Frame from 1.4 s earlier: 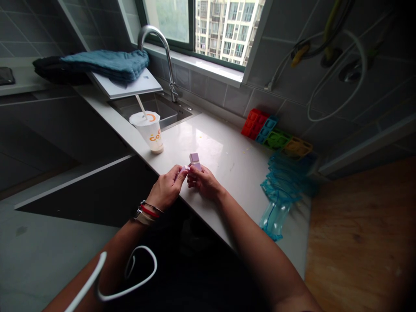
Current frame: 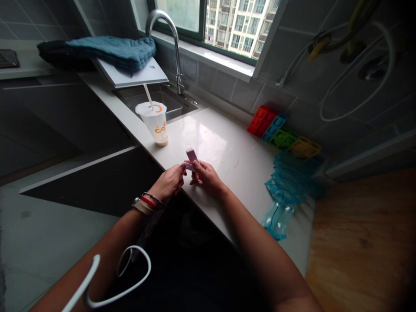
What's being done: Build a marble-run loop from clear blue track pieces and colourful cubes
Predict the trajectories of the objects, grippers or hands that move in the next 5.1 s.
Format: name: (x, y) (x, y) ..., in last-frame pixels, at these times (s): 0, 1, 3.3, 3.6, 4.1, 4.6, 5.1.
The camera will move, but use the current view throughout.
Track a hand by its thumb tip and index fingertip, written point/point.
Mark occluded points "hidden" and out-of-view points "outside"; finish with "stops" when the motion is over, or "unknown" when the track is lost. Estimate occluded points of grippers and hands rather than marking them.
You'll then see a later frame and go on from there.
purple and white snake puzzle: (187, 166) (192, 163) (180, 198) (176, 197) (178, 198) (187, 204) (201, 161)
left hand: (186, 163)/(186, 175) (190, 161)/(193, 170) (202, 166)/(203, 181) (202, 168)/(197, 185) (195, 170)/(190, 188) (197, 168)/(200, 179) (205, 169)/(203, 172)
right hand: (194, 162)/(186, 166) (191, 167)/(188, 164) (211, 152)/(189, 161) (204, 158)/(188, 162) (207, 165)/(195, 164) (199, 162)/(192, 161) (208, 155)/(198, 161)

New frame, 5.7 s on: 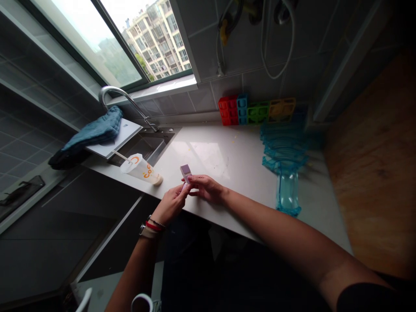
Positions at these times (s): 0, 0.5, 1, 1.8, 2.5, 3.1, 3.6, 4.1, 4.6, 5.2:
purple and white snake puzzle: (186, 185) (190, 187) (188, 189) (182, 196) (169, 211) (172, 208) (170, 211) (188, 197) (192, 188) (191, 185)
left hand: (194, 187)/(190, 198) (195, 192)/(191, 201) (193, 194)/(189, 205) (183, 201)/(174, 213) (173, 205)/(166, 222) (175, 196)/(175, 211) (181, 200)/(176, 214) (191, 195)/(191, 203) (197, 188)/(194, 198) (199, 187)/(196, 196)
right hand: (189, 178)/(184, 182) (189, 181)/(189, 185) (194, 169)/(187, 180) (189, 176)/(192, 184) (184, 179)/(198, 193) (182, 187)/(184, 180) (181, 190)/(185, 178) (187, 174)/(190, 188) (191, 171)/(191, 187) (192, 170)/(191, 186)

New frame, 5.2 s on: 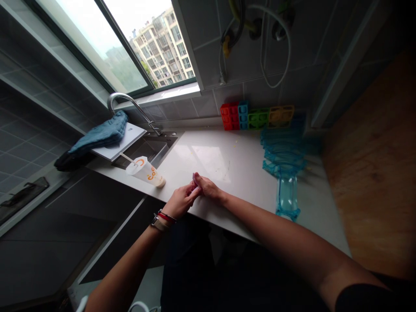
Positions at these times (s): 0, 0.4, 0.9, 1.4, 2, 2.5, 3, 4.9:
purple and white snake puzzle: (194, 186) (193, 191) (124, 242) (126, 238) (158, 198) (188, 174) (203, 172) (184, 159)
left hand: (202, 189)/(198, 198) (198, 190)/(195, 198) (198, 198)/(187, 201) (192, 194)/(183, 196) (171, 144)/(168, 156) (188, 124)/(185, 132) (208, 160)/(201, 163) (235, 150)/(231, 158)
right hand: (195, 172)/(193, 188) (191, 176)/(193, 189) (188, 178)/(198, 187) (191, 171)/(197, 185) (196, 170)/(195, 189) (186, 184)/(190, 188) (196, 170)/(197, 170) unknown

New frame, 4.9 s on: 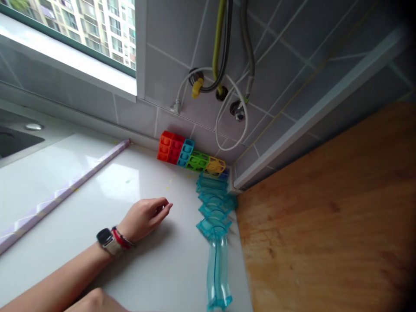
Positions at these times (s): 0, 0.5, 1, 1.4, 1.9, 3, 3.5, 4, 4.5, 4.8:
clear blue wavy track piece: (218, 273) (218, 273) (218, 273) (214, 274) (222, 278) (152, 199) (149, 195) (152, 189) (143, 184) (141, 183)
left hand: (172, 207)/(163, 215) (173, 208)/(165, 219) (172, 206)/(166, 218) (171, 206)/(166, 217) (172, 209)/(167, 218) (137, 178)/(128, 166) (142, 184)/(141, 177) (148, 196)/(154, 188) (140, 182)/(147, 180) (168, 208)/(174, 205)

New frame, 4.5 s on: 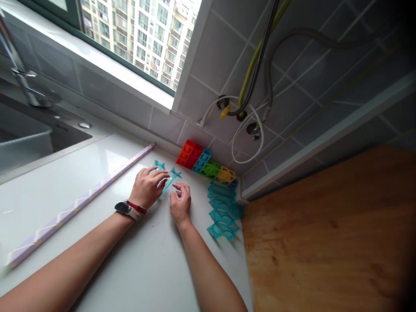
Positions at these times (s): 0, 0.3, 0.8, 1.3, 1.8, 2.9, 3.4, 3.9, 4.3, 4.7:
clear blue curved track piece: hidden hidden hidden hidden (187, 206) (199, 207) stops
clear blue curved track piece: hidden hidden hidden hidden hidden hidden (217, 214) (204, 206) (195, 219) (191, 224)
clear blue curved track piece: hidden hidden hidden hidden hidden hidden hidden (199, 225) (201, 256) (208, 270)
clear blue curved track piece: (222, 231) (222, 231) (222, 231) (222, 231) (222, 231) (222, 231) (222, 231) (222, 231) (222, 231) (232, 242)
left hand: (166, 182)/(171, 180) (190, 207)/(195, 205) (190, 209)/(194, 207) (191, 207)/(194, 203) (191, 201)/(187, 195) (192, 207)/(197, 195) (192, 209)/(197, 204) (196, 218)/(200, 204) (193, 226)/(199, 217) (191, 232)/(197, 219)
right hand: (174, 192)/(172, 186) (179, 192)/(175, 186) (211, 198)/(216, 199) (208, 193)/(209, 193) (190, 189)/(189, 187) (210, 200)/(212, 195) (224, 216)/(221, 207) (198, 215)/(202, 212) (196, 263)/(200, 245) (216, 254)/(222, 235)

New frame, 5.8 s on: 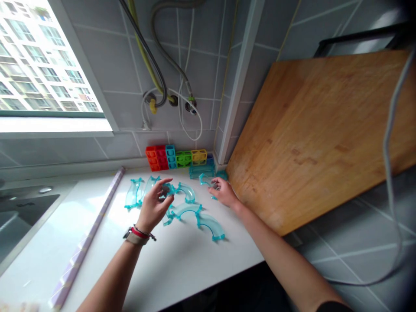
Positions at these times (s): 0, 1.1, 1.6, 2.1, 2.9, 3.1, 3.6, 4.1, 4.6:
clear blue curved track piece: (210, 183) hidden (212, 195) stops
clear blue straight track piece: hidden (169, 185) (158, 203) (157, 211) (142, 218) (142, 218) (142, 218) (142, 218) hidden
clear blue straight track piece: hidden hidden hidden hidden (165, 201) (167, 231) (167, 246) (171, 247) (166, 249)
clear blue straight track piece: hidden hidden (194, 170) (196, 169) (172, 203) (184, 206) (236, 218) stops
left hand: (175, 196)/(175, 182) (168, 204)/(162, 191) (160, 198)/(156, 192) (157, 204)/(151, 197) (169, 207)/(167, 197) (170, 207)/(173, 202) (192, 240)/(195, 223) (187, 251)/(193, 230) (189, 181)/(190, 174)
right hand: (206, 192)/(209, 186) (182, 188)/(186, 189) (199, 177)/(199, 176) (201, 169)/(199, 166) (177, 209)/(181, 205) (192, 214)/(195, 210) (230, 212)/(233, 213) (229, 211)/(232, 204) (241, 203)/(236, 202)

